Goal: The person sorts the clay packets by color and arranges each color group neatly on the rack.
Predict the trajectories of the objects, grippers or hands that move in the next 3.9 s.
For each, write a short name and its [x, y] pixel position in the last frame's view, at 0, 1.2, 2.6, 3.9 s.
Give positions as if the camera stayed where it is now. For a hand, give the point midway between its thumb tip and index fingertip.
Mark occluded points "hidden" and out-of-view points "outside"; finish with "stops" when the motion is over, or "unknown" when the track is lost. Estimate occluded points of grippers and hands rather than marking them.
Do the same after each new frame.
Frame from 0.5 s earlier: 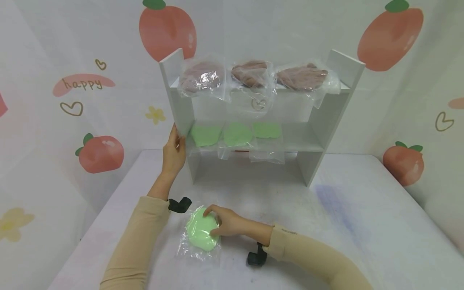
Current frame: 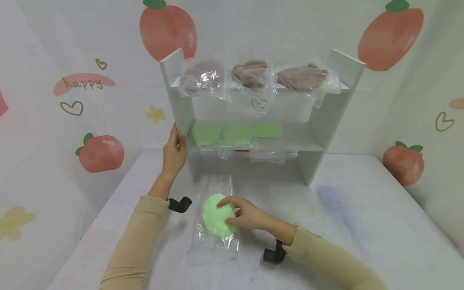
green clay packet: [218, 216] [242, 198] [302, 146] [299, 139]
right hand: [219, 217] [244, 200] [309, 147] [306, 142]

